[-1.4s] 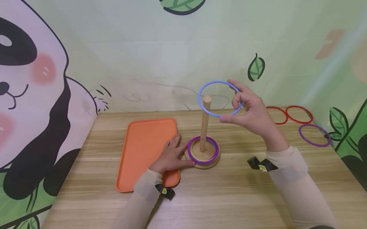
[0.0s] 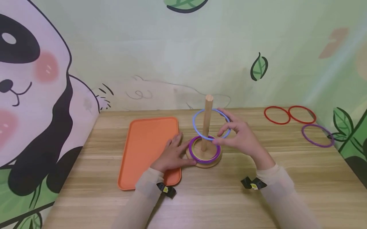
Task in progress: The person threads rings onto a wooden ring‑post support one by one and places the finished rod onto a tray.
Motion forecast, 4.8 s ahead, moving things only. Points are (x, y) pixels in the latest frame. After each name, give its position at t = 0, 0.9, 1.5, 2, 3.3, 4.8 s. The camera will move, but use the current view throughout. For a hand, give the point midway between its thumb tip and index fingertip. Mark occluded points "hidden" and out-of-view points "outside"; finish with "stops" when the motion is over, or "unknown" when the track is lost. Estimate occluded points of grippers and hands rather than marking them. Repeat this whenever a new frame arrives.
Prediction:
blue plastic ring: (212, 124) (209, 132) (207, 135) (208, 136) (205, 144) (200, 152)
right hand: (212, 138) (209, 145) (208, 147) (208, 148) (206, 154) (207, 147)

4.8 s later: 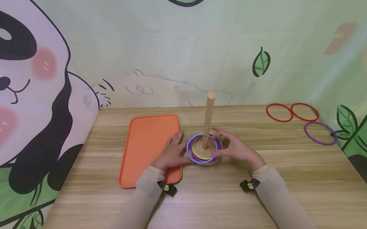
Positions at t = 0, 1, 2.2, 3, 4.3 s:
purple plastic ring: (321, 134) (321, 134) (303, 135) (301, 131) (298, 124)
right hand: (208, 145) (288, 124) (288, 139) (283, 138) (284, 131)

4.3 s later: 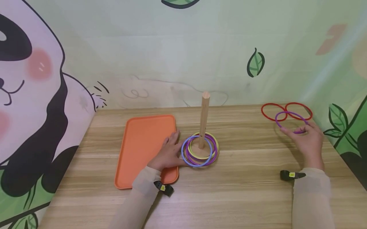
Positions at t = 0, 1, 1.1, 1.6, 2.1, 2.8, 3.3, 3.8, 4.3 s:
purple plastic ring: (291, 123) (291, 118) (292, 118) (291, 117) (291, 117) (289, 116) (289, 115) (288, 113) (289, 111)
right hand: (279, 130) (281, 127) (281, 127) (281, 126) (281, 126) (279, 125) (279, 124) stops

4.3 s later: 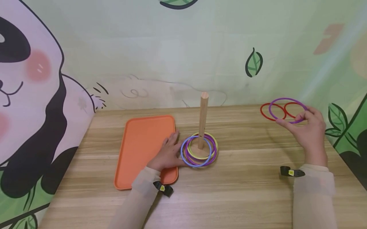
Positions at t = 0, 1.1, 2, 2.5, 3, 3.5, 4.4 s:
purple plastic ring: (288, 111) (289, 106) (284, 102) (281, 101) (278, 100) (272, 97) (261, 88)
right hand: (279, 122) (281, 118) (278, 116) (276, 115) (273, 114) (268, 111) (259, 105)

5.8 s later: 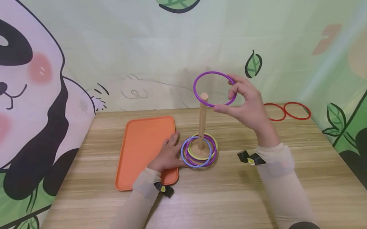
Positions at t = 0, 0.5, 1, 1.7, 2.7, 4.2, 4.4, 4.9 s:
purple plastic ring: (215, 89) (207, 93) (207, 99) (208, 104) (210, 112) (208, 121) (207, 122) (208, 125)
right hand: (219, 106) (212, 109) (212, 113) (212, 117) (214, 123) (212, 129) (212, 130) (211, 133)

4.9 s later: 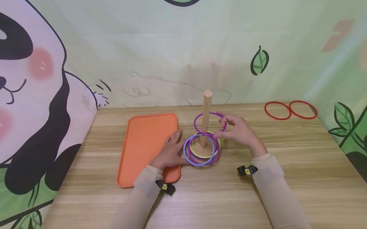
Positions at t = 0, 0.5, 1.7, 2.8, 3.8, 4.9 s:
purple plastic ring: (210, 123) (211, 130) (209, 137) stops
red plastic ring: (278, 110) (278, 110) (278, 110) (268, 115) (264, 117) (263, 112)
right hand: (214, 131) (216, 135) (245, 116) (257, 123) (256, 124) (256, 121)

